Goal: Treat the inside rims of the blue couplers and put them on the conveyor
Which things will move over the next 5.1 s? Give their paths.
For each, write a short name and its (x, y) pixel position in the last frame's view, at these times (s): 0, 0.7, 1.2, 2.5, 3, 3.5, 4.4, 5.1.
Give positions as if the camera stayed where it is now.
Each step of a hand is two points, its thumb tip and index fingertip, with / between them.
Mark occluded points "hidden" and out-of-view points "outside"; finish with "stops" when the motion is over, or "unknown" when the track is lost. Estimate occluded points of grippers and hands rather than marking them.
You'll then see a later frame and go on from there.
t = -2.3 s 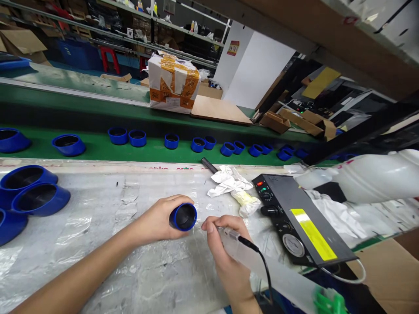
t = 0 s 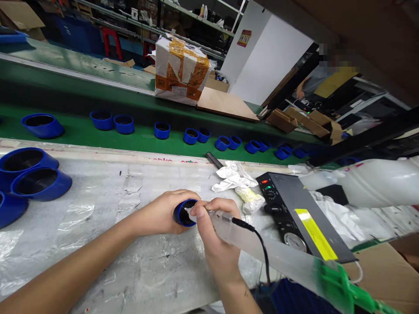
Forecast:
blue coupler: (187, 213) (188, 213) (189, 212) (47, 120) (34, 125) stops
blue coupler: (102, 120) (102, 120) (102, 120) (102, 120) (66, 101) (189, 209) (188, 212) (187, 213)
glue dispenser syringe: (268, 249) (277, 246) (288, 257) hidden hidden (278, 251) (280, 260) (284, 276)
left hand: (191, 225)/(204, 208) (192, 224)/(203, 208) (193, 224)/(205, 207) (92, 129)/(80, 120) (83, 113)/(73, 103) (184, 222)/(196, 192) (192, 224)/(201, 205) (191, 224)/(199, 205)
right hand: (200, 207)/(206, 210) (212, 200)/(220, 204) (218, 204)/(226, 209) unknown

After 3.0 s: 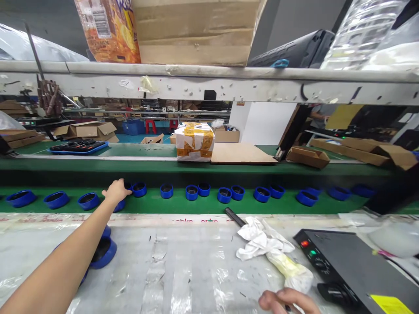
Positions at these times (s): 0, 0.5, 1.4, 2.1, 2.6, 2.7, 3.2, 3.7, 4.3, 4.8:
blue coupler: (126, 188) (210, 285) (210, 290) (209, 291) (209, 292) stops
left hand: (132, 187)/(128, 181) (210, 306)/(219, 261) (218, 310)/(225, 281) (218, 310)/(224, 280) (217, 309)/(224, 280) (216, 309)/(224, 280) outside/(224, 283) (215, 313)/(225, 287) stops

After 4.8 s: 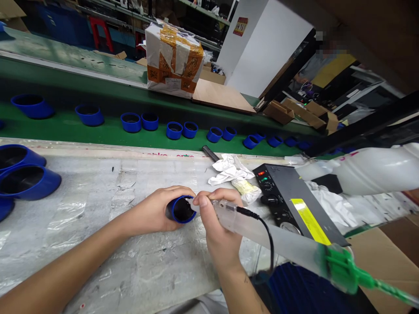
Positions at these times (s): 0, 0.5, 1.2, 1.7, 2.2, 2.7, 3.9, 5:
blue coupler: (181, 209) (183, 210) (177, 205) (37, 122) outside stops
blue coupler: (90, 114) (90, 114) (90, 114) (90, 114) (149, 148) (177, 198) (178, 200) (179, 202)
glue dispenser syringe: (272, 237) (282, 244) (278, 254) (274, 248) (271, 241) (268, 235) (259, 254) (253, 243)
left hand: (187, 220)/(199, 203) (187, 221)/(200, 202) (179, 209)/(185, 186) (61, 92)/(54, 90) (150, 155)/(146, 132) (184, 209)/(189, 187) (185, 210)/(190, 188) (183, 213)/(191, 190)
right hand: (202, 197)/(211, 200) (210, 197)/(219, 202) (222, 206)/(229, 207) unknown

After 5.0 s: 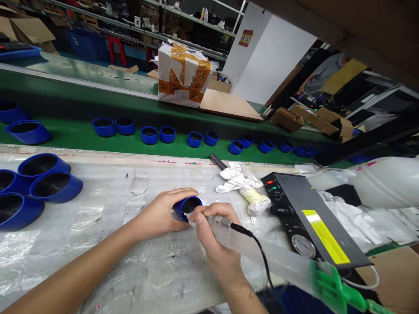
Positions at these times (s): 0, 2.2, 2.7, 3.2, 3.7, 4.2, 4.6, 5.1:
blue coupler: (189, 209) (168, 180) (55, 127) (37, 131) stops
blue coupler: (104, 126) (104, 126) (104, 126) (165, 168) (192, 216) stops
glue dispenser syringe: (263, 255) (272, 250) (277, 253) (282, 255) (278, 253) (286, 260) (290, 277) (284, 288)
left hand: (192, 220)/(199, 198) (171, 189)/(170, 168) (99, 121)/(73, 118) (155, 179)/(162, 159) (192, 228)/(203, 207) (195, 227)/(204, 211) stops
right hand: (197, 214)/(203, 216) (235, 215)/(244, 206) unknown

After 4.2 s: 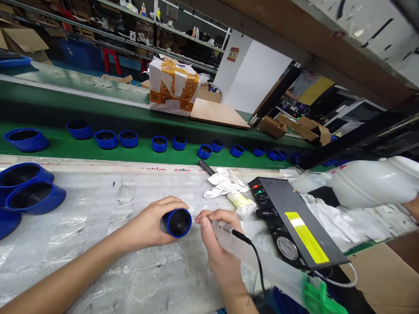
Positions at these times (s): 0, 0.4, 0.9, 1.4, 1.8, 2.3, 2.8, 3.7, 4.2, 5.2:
glue dispenser syringe: (261, 260) (265, 277) (260, 288) (249, 279) (243, 259) (251, 253) (263, 259) (256, 296) (245, 275) (258, 264)
right hand: (203, 216)/(209, 219) (205, 229)/(210, 232) (196, 239)/(201, 243) (183, 236)/(188, 241) (179, 224)/(185, 227) (188, 215)/(195, 216) (201, 214)/(207, 218) (190, 240)/(197, 245) (179, 232)/(185, 234) (198, 215)/(205, 218)

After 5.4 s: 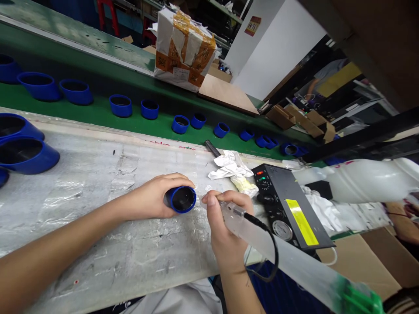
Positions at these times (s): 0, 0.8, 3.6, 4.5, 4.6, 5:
blue coupler: (181, 199) (181, 197) outside stops
blue coupler: (39, 85) (39, 85) (180, 173) (187, 193) stops
glue dispenser syringe: (280, 252) (270, 269) (285, 230) (278, 227) (282, 225) (287, 237)
left hand: (186, 211)/(196, 195) (180, 208)/(194, 190) (182, 193)/(169, 183) (155, 178)/(169, 156) (140, 169)/(155, 147) (141, 168)/(162, 146)
right hand: (210, 196)/(218, 200) (197, 210)/(206, 209) (240, 201)/(238, 207) (241, 196)/(240, 203) (242, 197)/(241, 204) (249, 207)/(245, 213)

